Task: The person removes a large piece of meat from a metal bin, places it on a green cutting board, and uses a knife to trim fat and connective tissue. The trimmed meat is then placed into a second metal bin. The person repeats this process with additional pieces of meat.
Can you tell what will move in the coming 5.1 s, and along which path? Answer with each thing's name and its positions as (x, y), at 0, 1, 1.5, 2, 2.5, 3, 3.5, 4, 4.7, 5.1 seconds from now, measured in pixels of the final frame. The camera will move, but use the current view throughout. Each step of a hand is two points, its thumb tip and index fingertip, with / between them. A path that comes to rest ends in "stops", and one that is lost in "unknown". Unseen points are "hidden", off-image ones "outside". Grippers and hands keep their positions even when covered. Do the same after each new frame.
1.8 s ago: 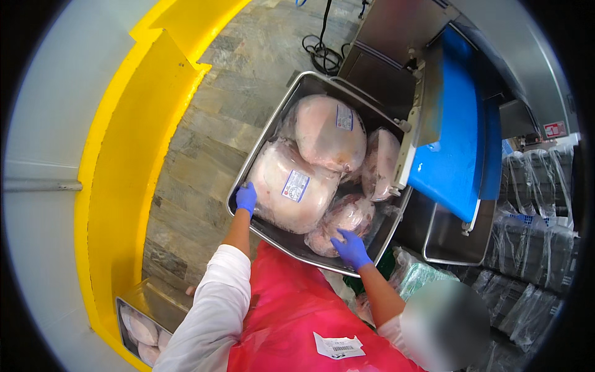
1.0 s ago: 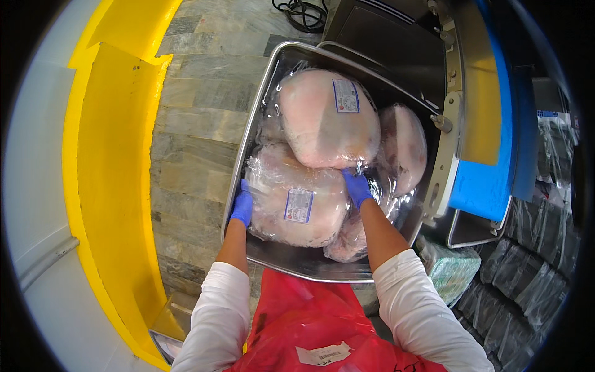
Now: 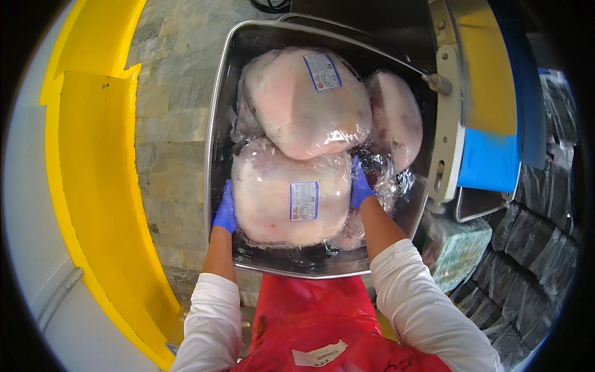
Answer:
large pork leg: (292, 195) (300, 191) (296, 195) (299, 237) (390, 272) (424, 276) (465, 252) (488, 216) (463, 178) (463, 178)
clear plastic meat wrapper with label: (292, 195) (300, 191) (296, 195) (299, 237) (390, 272) (424, 276) (465, 252) (488, 216) (463, 178) (463, 178)
left hand: (230, 181)/(249, 179) (236, 185)/(257, 183) (238, 185)/(255, 180) (218, 259)/(230, 243) (388, 272)/(391, 261) (480, 279)/(460, 270) (516, 259)/(499, 249) (495, 248)/(506, 220) (405, 265)/(402, 254) (387, 243)/(378, 232)
right hand: (354, 158)/(329, 168) (363, 165)/(347, 160) (363, 171)/(344, 165) (389, 232)/(372, 223) (445, 290)/(439, 281) (455, 296)/(447, 286) (482, 287)/(476, 279) (495, 254)/(490, 249) (411, 322)/(413, 317) (417, 310)/(417, 308)

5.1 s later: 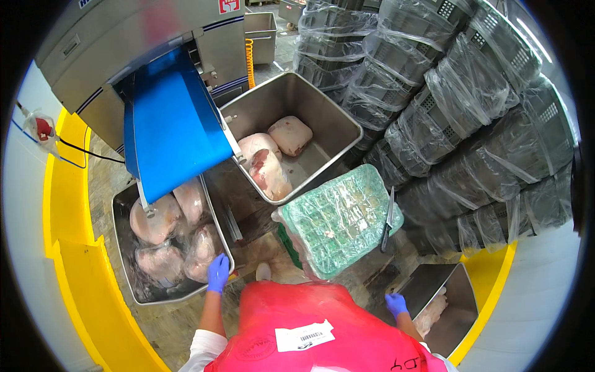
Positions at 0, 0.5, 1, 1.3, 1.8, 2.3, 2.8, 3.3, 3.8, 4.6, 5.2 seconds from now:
large pork leg: (269, 174) (269, 174) (269, 174) (269, 174) (269, 174) (269, 174) (269, 174) (269, 174) (269, 174) (269, 176) (296, 182)
plastic-covered green crate stack: (339, 221) (339, 221) (344, 220) (340, 218) (335, 224) (309, 260) (299, 276) (282, 273) stops
black-handled knife: (389, 219) (389, 219) (389, 219) (389, 219) (389, 219) (389, 219) (344, 271) (325, 285) (269, 299) (277, 300) (277, 300)
clear plastic meat wrapper with label: (269, 174) (269, 174) (269, 174) (269, 174) (269, 174) (269, 174) (269, 174) (269, 174) (269, 174) (269, 176) (296, 182)
left hand: (225, 260)/(222, 258) (272, 294)/(260, 287) (309, 265)/(296, 259) (307, 261)/(294, 260) (306, 278)/(300, 280) (286, 324)/(275, 329) (343, 291)/(329, 290) (340, 308)/(333, 312) (291, 316)/(280, 323) (260, 172)/(246, 183) (276, 186)/(266, 195)
right hand: (382, 299)/(386, 297) (385, 280)/(386, 279) (405, 265)/(406, 266) (390, 232)/(392, 228) (386, 229)/(383, 220) (372, 258)/(360, 249) (366, 225)/(357, 217) (369, 167)/(365, 165) (359, 143)/(355, 141) (314, 158)/(314, 160) (304, 164)/(308, 164)

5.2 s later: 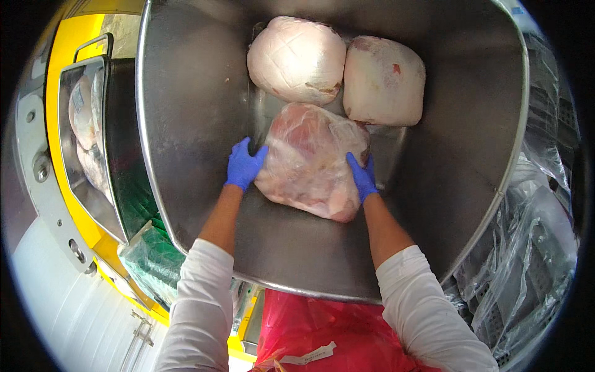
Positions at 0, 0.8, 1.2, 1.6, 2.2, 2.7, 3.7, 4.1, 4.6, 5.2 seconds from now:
large pork leg: (311, 162) (317, 162) (318, 163) (329, 179) (324, 286) (205, 327) (175, 344) (174, 349) (174, 349) (181, 351)
black-handled knife: (152, 288) (152, 288) (152, 288) (152, 288) (152, 288) (152, 288) (153, 283) (127, 311) (25, 213) (43, 270)
clear plastic meat wrapper with label: (311, 162) (317, 162) (318, 163) (329, 179) (324, 286) (205, 327) (175, 344) (174, 349) (174, 349) (180, 353)
left hand: (268, 150)/(251, 143) (268, 142)/(282, 150) (266, 141)/(281, 148) (263, 142)/(282, 146) (221, 297)/(246, 274) (191, 326)/(203, 312) (169, 287)/(164, 285) (148, 318)/(143, 317) (63, 203)/(60, 193) (171, 338)/(155, 332)
right hand: (351, 152)/(364, 149) (372, 122)/(357, 124) (373, 123)/(359, 125) (405, 137)/(395, 131) (470, 188)/(433, 169) (148, 289)/(161, 282) (181, 340)/(156, 324) (188, 345)/(169, 330) (328, 301)/(335, 287) (213, 344)/(195, 334)

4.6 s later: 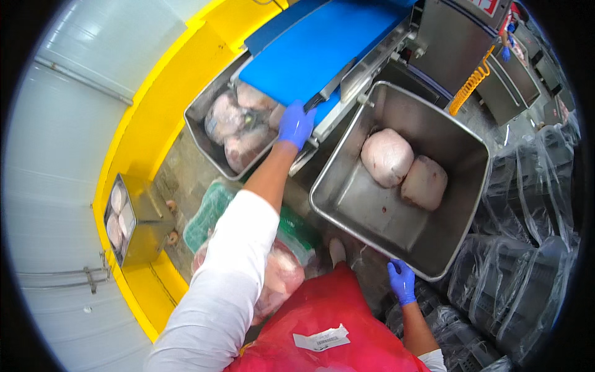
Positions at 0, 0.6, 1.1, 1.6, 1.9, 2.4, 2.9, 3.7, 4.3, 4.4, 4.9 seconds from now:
large pork leg: (270, 277) (249, 269) (262, 251) (245, 268) (255, 266) (242, 274) (250, 271) (250, 273) (253, 268) stops
black-handled knife: (328, 89) (319, 104) stops
clear plastic meat wrapper with label: (270, 277) (251, 267) (263, 250) (251, 253) (255, 254) (266, 230) (262, 250) (263, 263) (266, 257) (265, 255) (271, 266)
left hand: (312, 112)/(298, 106) (202, 279)/(187, 265) (207, 317)/(202, 310) (218, 300)/(207, 282) (238, 252)/(225, 237) (201, 208)/(202, 210) (220, 217)/(227, 213) (222, 227)/(222, 225) (225, 218)/(226, 222) (222, 224)/(223, 226) (218, 220)/(219, 224)
right hand: (388, 265)/(391, 260) (286, 282)/(293, 255) (263, 235)/(269, 223) (239, 222)/(240, 227) (223, 222)/(227, 224) (223, 298)/(223, 282) (249, 300)/(254, 298) (280, 308)/(283, 308) (248, 299)/(252, 296) (251, 309)/(255, 309) (320, 343)/(316, 340)

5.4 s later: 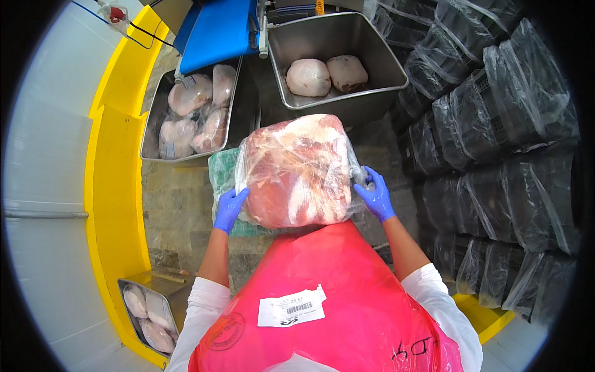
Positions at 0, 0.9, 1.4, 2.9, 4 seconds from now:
large pork leg: (297, 172) (300, 170) (301, 170) (310, 170) (303, 175)
clear plastic meat wrapper with label: (297, 172) (301, 171) (304, 173) (320, 179) (298, 178)
left hand: (246, 190)/(247, 195) (255, 212)/(244, 195) (250, 217)/(251, 212) (323, 225)/(329, 228) (255, 219)/(264, 210)
right hand: (357, 186)/(367, 172) (357, 210)/(363, 199) (367, 230)/(370, 231) (360, 233)/(362, 230) (342, 127)/(342, 123)

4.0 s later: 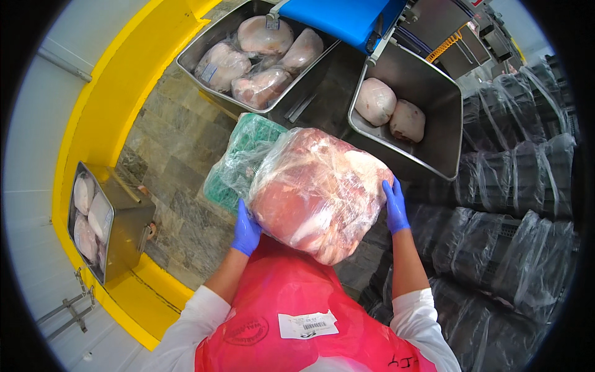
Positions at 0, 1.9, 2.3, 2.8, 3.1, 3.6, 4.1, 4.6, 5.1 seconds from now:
large pork leg: (318, 193) (289, 163) (292, 180) (289, 192) (294, 194) (286, 197) (353, 218) (381, 211) (401, 220)
plastic-covered green crate stack: (242, 160) (242, 160) (242, 160) (242, 160) (242, 160) (280, 196) (334, 216) (349, 203) (344, 192)
clear plastic meat wrapper with label: (309, 189) (285, 162) (284, 181) (255, 179) (278, 187) (274, 188) (336, 209) (365, 201) (367, 199)
left hand: (247, 204)/(261, 199) (287, 148)/(267, 115) (277, 203)/(271, 204) (158, 167)/(156, 173) (221, 158)/(220, 160) (225, 169)/(222, 177) (288, 190)/(281, 192) (322, 178)/(312, 180) (313, 159)/(320, 165)
right hand: (385, 182)/(385, 175) (357, 173)/(335, 164) (350, 215)/(330, 207) (333, 236)/(321, 232) (343, 231)/(340, 229) (334, 222)/(331, 227) (388, 238)/(386, 236) (415, 235)/(411, 234) (397, 226)/(414, 212)

